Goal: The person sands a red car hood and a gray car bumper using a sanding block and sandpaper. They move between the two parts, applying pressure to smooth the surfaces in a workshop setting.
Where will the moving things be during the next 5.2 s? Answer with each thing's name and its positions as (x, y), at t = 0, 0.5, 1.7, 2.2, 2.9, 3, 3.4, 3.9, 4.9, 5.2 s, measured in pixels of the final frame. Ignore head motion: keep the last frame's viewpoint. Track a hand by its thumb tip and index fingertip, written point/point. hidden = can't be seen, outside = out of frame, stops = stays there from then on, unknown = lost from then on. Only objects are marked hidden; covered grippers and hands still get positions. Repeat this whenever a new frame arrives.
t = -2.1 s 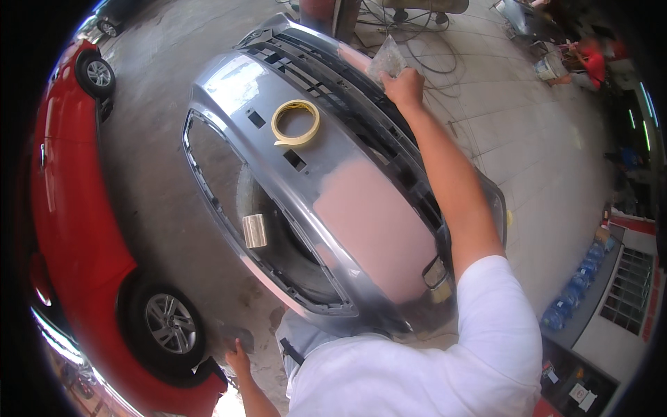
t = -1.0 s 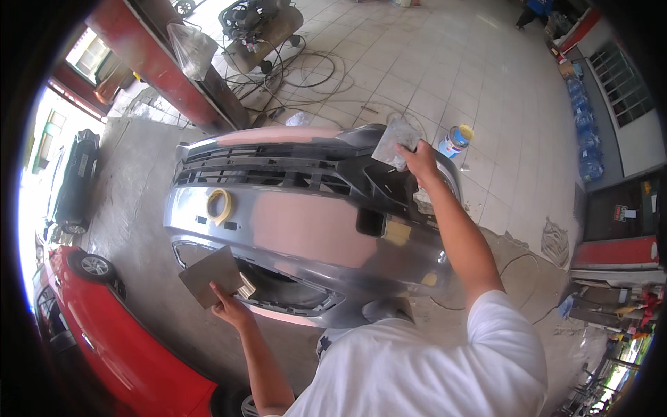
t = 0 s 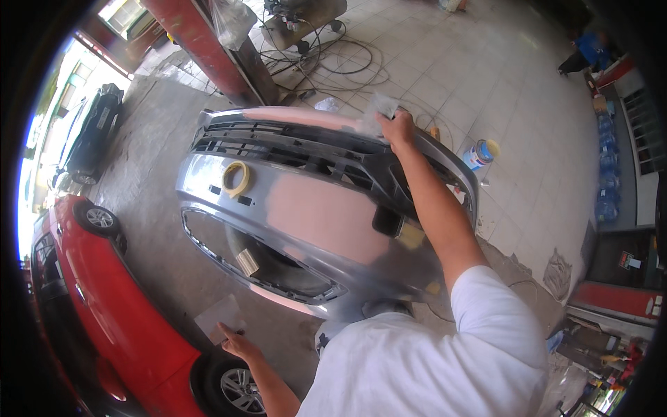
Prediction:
large rust-stained metal putty spreader: (220, 319) (218, 326) (274, 375) (308, 395) (376, 406) (366, 403) (291, 370) (254, 348) (279, 355) (289, 364)
small gray metal putty spreader: (379, 114) (403, 120) (308, 392) (328, 404) (415, 402) (405, 399) (349, 352) (351, 235) (309, 212) (312, 212)
left hand: (218, 322)/(236, 325) (219, 328)/(233, 325) (282, 389)/(278, 382) (283, 392)/(285, 389) (328, 398)/(320, 391) (343, 405)/(334, 393) (302, 367)/(304, 355) (256, 347)/(261, 342) (282, 354)/(280, 353) (291, 361)/(290, 361)
right hand: (379, 112)/(386, 112) (404, 117)/(408, 118) (305, 393)/(303, 386) (341, 407)/(341, 395) (414, 405)/(408, 395) (404, 401)/(398, 391) (350, 355)/(347, 343) (345, 242)/(355, 236) (309, 219)/(320, 216) (309, 217)/(321, 215)

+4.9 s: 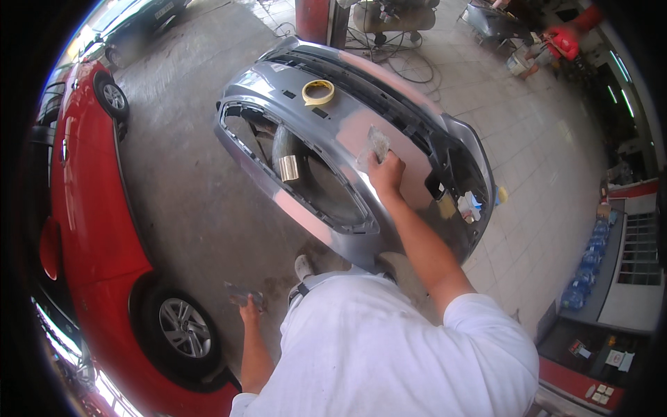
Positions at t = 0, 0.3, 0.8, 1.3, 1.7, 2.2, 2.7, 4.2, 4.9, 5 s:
large rust-stained metal putty spreader: (244, 295) (248, 309) (249, 306) (248, 317) (238, 301) (220, 269) (228, 288) (370, 403) (379, 385) (374, 383)
small gray metal putty spreader: (373, 149) (376, 150) (350, 133) (334, 109) (253, 210) (275, 266) (321, 291) (366, 346) (394, 359) (402, 358)
left hand: (248, 294)/(244, 294) (253, 306)/(251, 307) (254, 304)/(251, 305) (255, 315)/(252, 313) (238, 274)/(233, 272) (217, 274)/(223, 269) (221, 288)/(244, 288) (348, 396)/(373, 396) (363, 390)/(383, 383) (369, 384)/(388, 376)
right hand: (371, 155)/(379, 158) (372, 153)/(380, 158) (352, 132)/(361, 136) (330, 112)/(333, 114) (257, 218)/(260, 212) (291, 276)/(280, 269) (331, 294)/(328, 275) (378, 341)/(352, 333) (391, 373)/(398, 343) (393, 376)/(411, 344)

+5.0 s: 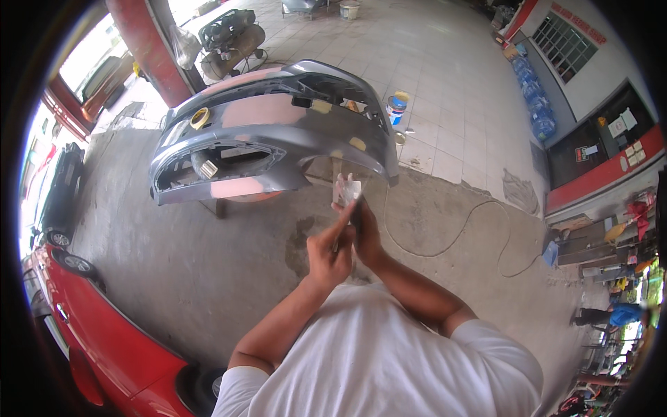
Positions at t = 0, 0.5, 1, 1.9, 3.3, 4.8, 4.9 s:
large rust-stained metal putty spreader: (345, 227) (386, 231) (377, 210) (374, 226) (382, 241) (324, 236) (328, 237)
small gray metal putty spreader: (350, 191) (374, 192) (407, 177) (396, 184) (427, 284) (390, 227) (393, 228)
left hand: (344, 234)/(347, 207) (372, 254)/(386, 218) (380, 227)/(381, 209) (378, 245)/(378, 246) (372, 236)/(382, 230) (346, 242)/(342, 224) (352, 245)/(354, 228)
right hand: (355, 207)/(352, 180) (397, 193)/(369, 173) (417, 220)/(410, 176) (401, 230)/(400, 182) (423, 250)/(402, 262) (392, 229)/(394, 217) (392, 228)/(399, 215)

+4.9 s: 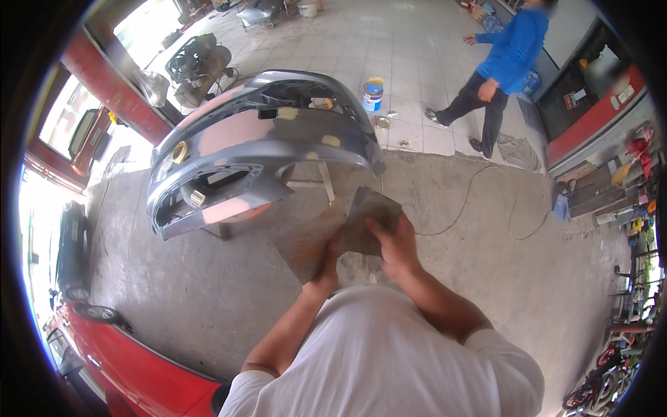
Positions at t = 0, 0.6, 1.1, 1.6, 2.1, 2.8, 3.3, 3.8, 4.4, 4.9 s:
large rust-stained metal putty spreader: (307, 242) (323, 236) (301, 226) (303, 225) (292, 221) (330, 235) (329, 248) (318, 242) stops
small gray metal putty spreader: (370, 220) (379, 213) (366, 208) (365, 205) (356, 202) (360, 203) (346, 220) (345, 211) (341, 215) (336, 210)
left hand: (333, 245)/(331, 228) (343, 241)/(339, 219) (328, 238)/(321, 222) (329, 233)/(326, 214) (306, 239)/(302, 214) (321, 235)/(316, 221) (318, 242)/(313, 231) (310, 239)/(304, 229) (314, 234)/(305, 223) (310, 230)/(306, 224)
right hand: (368, 221)/(375, 205) (371, 215)/(382, 198) (361, 209)/(371, 191) (361, 201)/(372, 188) (352, 201)/(363, 188) (352, 215)/(359, 196) (340, 229)/(350, 213) (334, 228)/(344, 205) (333, 229)/(342, 215) (334, 219)/(342, 206)

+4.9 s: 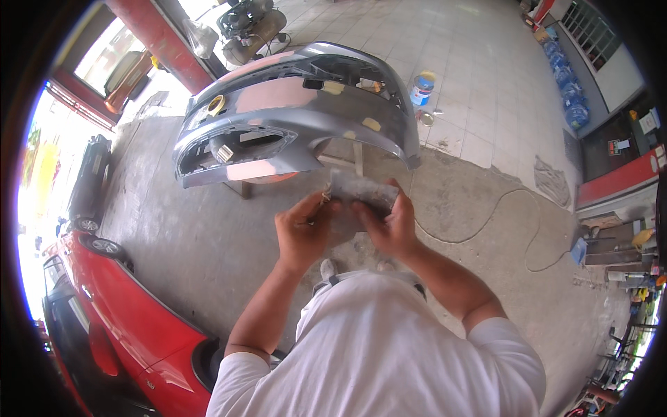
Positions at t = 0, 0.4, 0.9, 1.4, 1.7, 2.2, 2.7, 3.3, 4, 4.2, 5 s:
large rust-stained metal putty spreader: (342, 223) (341, 231) (311, 234) (283, 208) (294, 212) (305, 208) (295, 206) (296, 202) (291, 205) (291, 203) (300, 194)
small gray metal putty spreader: (363, 195) (362, 202) (367, 195) (360, 192) (368, 192) (366, 196) (373, 185) (364, 184) (357, 189) (350, 193) (352, 196)
left hand: (331, 209)/(329, 202) (332, 217)/(330, 209) (290, 180)/(308, 174) (314, 207)/(298, 192) (323, 213)/(322, 200) (327, 219)/(329, 207) (325, 209)/(322, 193) (328, 214)/(323, 200) (315, 214)/(310, 193) (318, 217)/(312, 195) (320, 215)/(321, 197)
right hand: (358, 204)/(370, 193) (354, 213)/(366, 201) (366, 193)/(371, 176) (360, 189)/(369, 176) (363, 190)/(375, 177) (356, 198)/(365, 185) (364, 185)/(376, 172) (357, 187)/(366, 169) (345, 192)/(356, 178) (339, 198)/(350, 181) (344, 200)/(355, 181)

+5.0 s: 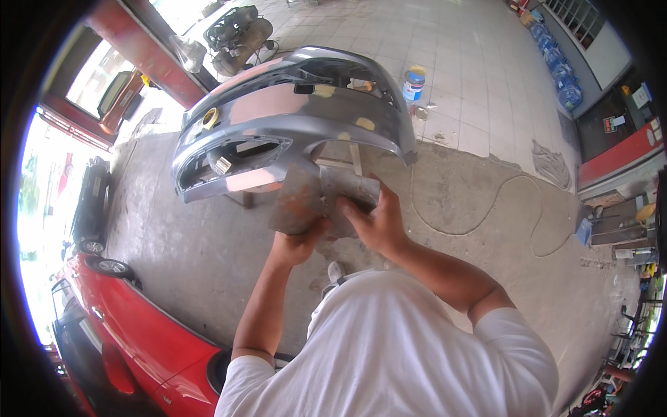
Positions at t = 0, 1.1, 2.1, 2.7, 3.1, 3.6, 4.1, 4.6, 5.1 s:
large rust-stained metal putty spreader: (298, 200) (275, 225) (312, 225) (340, 209) (347, 200) (364, 209) (366, 202) (378, 211) (384, 205)
small gray metal putty spreader: (349, 197) (351, 197) (383, 239) (408, 220) (419, 207) (411, 208) (397, 217) (433, 215) (415, 246)
left hand: (320, 219)/(319, 202) (310, 217)/(303, 207) (310, 213)/(324, 215) (345, 217)/(346, 207) (338, 207)/(340, 200) (356, 208)/(356, 202) (355, 198)/(354, 190) (357, 188)/(370, 194) (371, 192)/(371, 191)
right hand: (341, 202)/(351, 182) (344, 193)/(354, 178) (408, 245)/(394, 235) (418, 223)/(414, 216) (428, 206)/(423, 201) (413, 217)/(415, 191) (397, 232)/(390, 207) (435, 230)/(427, 219) (407, 224)/(402, 233)

